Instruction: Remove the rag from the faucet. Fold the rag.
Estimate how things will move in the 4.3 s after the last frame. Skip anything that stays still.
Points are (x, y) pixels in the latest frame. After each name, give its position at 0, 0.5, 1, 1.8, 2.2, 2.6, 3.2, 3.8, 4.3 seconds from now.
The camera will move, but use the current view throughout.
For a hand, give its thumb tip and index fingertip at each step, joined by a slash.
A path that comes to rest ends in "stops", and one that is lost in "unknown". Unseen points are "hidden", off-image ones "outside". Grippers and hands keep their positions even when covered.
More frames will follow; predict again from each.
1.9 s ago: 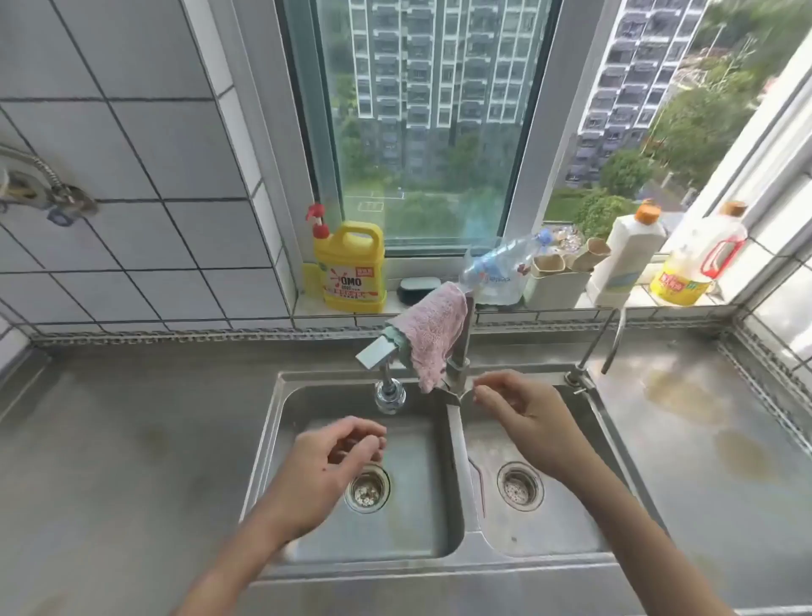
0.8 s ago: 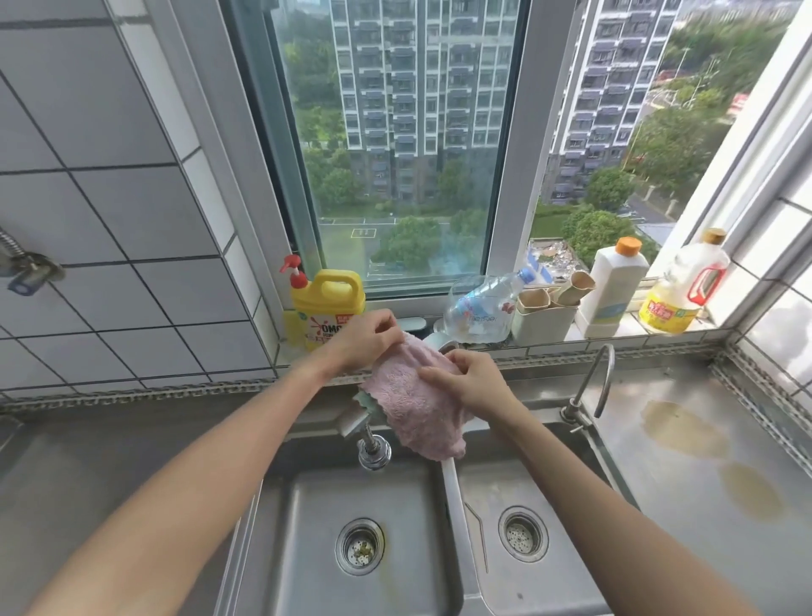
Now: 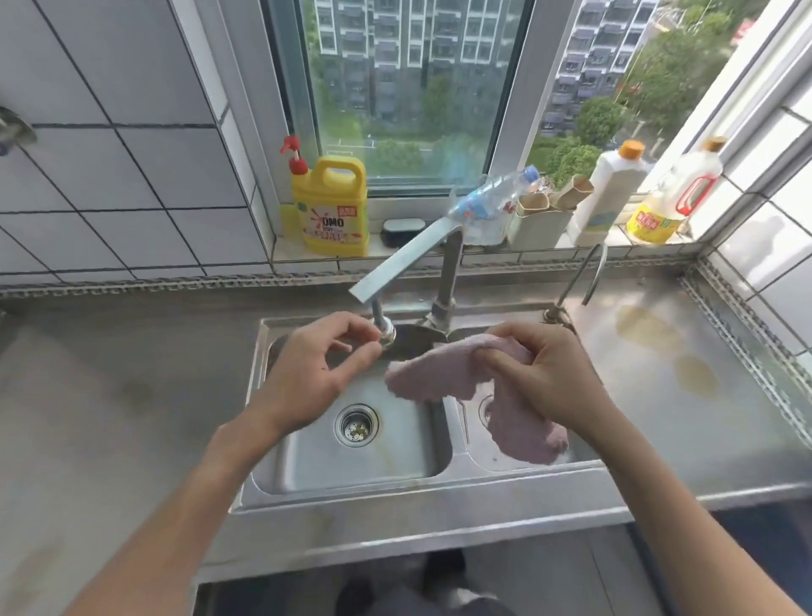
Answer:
pink rag with green edge: (488, 385) (516, 487) (519, 521) outside outside outside outside outside hidden
left hand: (377, 351)/(381, 343) (354, 551)/(364, 532) outside outside unknown
right hand: (483, 355)/(479, 351) (517, 453)/(510, 454) (511, 499)/(500, 502) outside outside outside outside unknown

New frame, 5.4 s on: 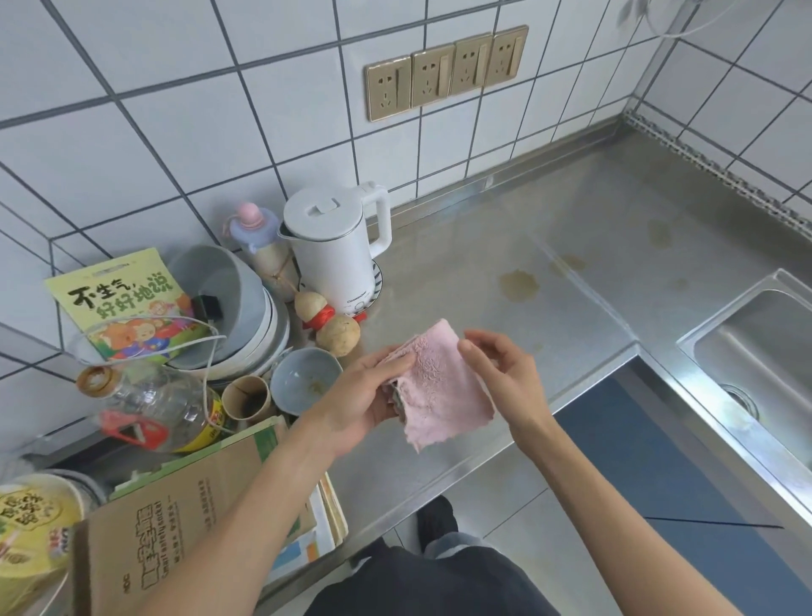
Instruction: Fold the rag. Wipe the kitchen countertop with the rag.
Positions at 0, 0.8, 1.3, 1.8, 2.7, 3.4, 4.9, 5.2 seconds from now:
pink rag with green edge: (438, 385) (526, 394) (490, 415) (504, 400) (483, 421) (495, 401) (509, 353) (461, 349)
left hand: (416, 359)/(432, 356) (413, 411)/(408, 388) (415, 429)/(404, 397) (415, 431)/(403, 397) (408, 423)/(401, 395) (402, 373)/(393, 350) (397, 374)/(389, 351) (410, 357)/(411, 340)
right hand: (462, 340)/(460, 337) (507, 407)/(509, 382) (471, 423)/(478, 397) (487, 405)/(495, 381) (469, 434)/(470, 404) (486, 423)/(476, 392) (498, 367)/(492, 342) (445, 364)/(443, 340)

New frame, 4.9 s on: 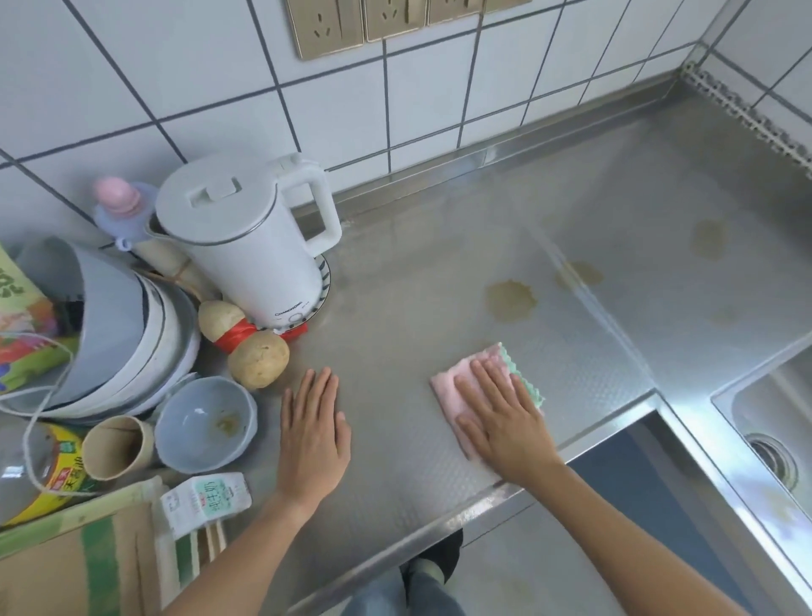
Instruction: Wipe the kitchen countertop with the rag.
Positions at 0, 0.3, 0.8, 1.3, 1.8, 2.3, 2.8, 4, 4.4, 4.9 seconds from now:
pink rag with green edge: (483, 396) (419, 388) (539, 379) (543, 401) (479, 390) (491, 341) (512, 312) (483, 221) (460, 279) (450, 270)
left hand: (333, 414)/(330, 380) (353, 392)/(359, 367) (395, 357)/(392, 325) (397, 357)/(393, 327) (396, 349)/(390, 325) (415, 317)/(392, 291) stops
right hand: (466, 415)/(464, 378) (395, 408)/(399, 372) (501, 370)/(527, 347) (519, 408)/(537, 371) (457, 410)/(461, 373) (466, 353)/(469, 326) (488, 317)/(491, 292) (462, 221)/(466, 203) (452, 298)/(438, 278) (433, 280)/(430, 259)

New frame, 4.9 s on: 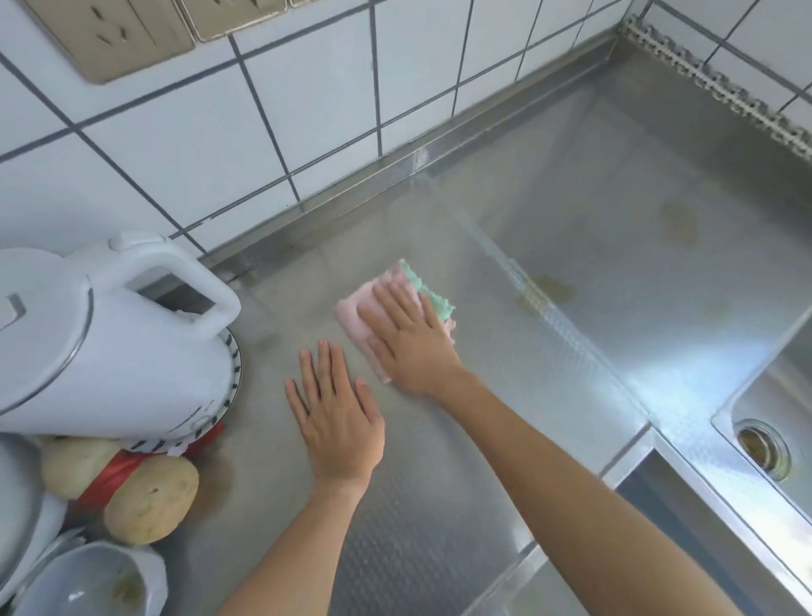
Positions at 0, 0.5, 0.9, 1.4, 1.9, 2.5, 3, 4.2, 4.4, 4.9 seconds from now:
pink rag with green edge: (395, 316) (484, 349) (585, 421) (545, 426) (562, 358) (604, 294) (635, 316) (528, 298) (556, 246) (480, 229)
left hand: (354, 383)/(330, 353) (355, 384)/(331, 354) (432, 374)/(429, 344) (454, 358)/(444, 323) (452, 359)/(442, 323) (454, 357)/(443, 322) (458, 324)/(443, 298) (467, 314)/(446, 287) stops
right hand: (375, 334)/(368, 304) (451, 358)/(455, 324) (571, 442)/(562, 398) (528, 453)/(521, 407) (536, 369)/(535, 334) (577, 297)/(579, 268) (614, 330)/(610, 295) (520, 320)/(502, 291) (544, 263)/(532, 234) (467, 251)/(454, 226)

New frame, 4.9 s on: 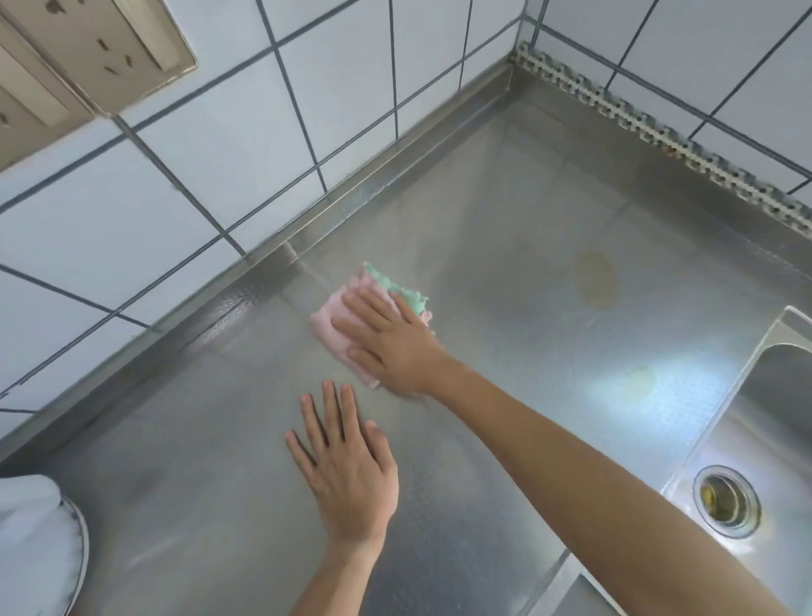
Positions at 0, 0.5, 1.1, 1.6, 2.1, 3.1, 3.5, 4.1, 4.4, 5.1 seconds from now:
pink rag with green edge: (370, 320) (465, 403) (560, 456) (584, 442) (643, 366) (628, 387) (610, 275) (645, 229) (519, 265) (498, 175)
left hand: (364, 427)/(341, 393) (369, 429)/(344, 397) (502, 388)/(503, 344) (515, 369)/(501, 332) (514, 367)/(502, 330) (486, 317)/(461, 293) (489, 315)/(457, 284) stops
right hand: (356, 350)/(341, 319) (439, 430)/(435, 387) (530, 477)/(529, 428) (559, 456)/(559, 412) (612, 365)/(620, 332) (617, 414)/(605, 369) (583, 282)/(585, 251) (619, 225)/(628, 201) (504, 288)/(492, 261) (477, 184)/(470, 165)

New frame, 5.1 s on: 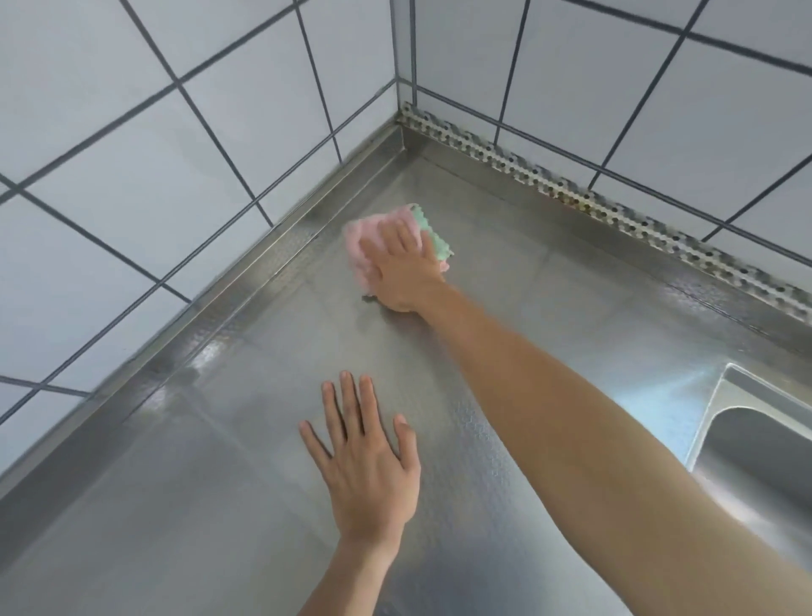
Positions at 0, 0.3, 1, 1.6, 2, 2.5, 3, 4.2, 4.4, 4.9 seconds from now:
pink rag with green edge: (396, 248) (468, 329) (565, 477) (493, 545) (577, 448) outside outside outside outside outside
left hand: (393, 419)/(359, 383) (391, 421)/(358, 384) (395, 425)/(359, 387) (377, 488)/(370, 443) outside/(409, 592) outside/(404, 595) outside/(406, 598) outside outside outside
right hand: (371, 262)/(365, 240) (460, 354)/(443, 322) (560, 514)/(539, 461) (475, 590)/(460, 527) (548, 465)/(539, 417) outside outside outside outside outside

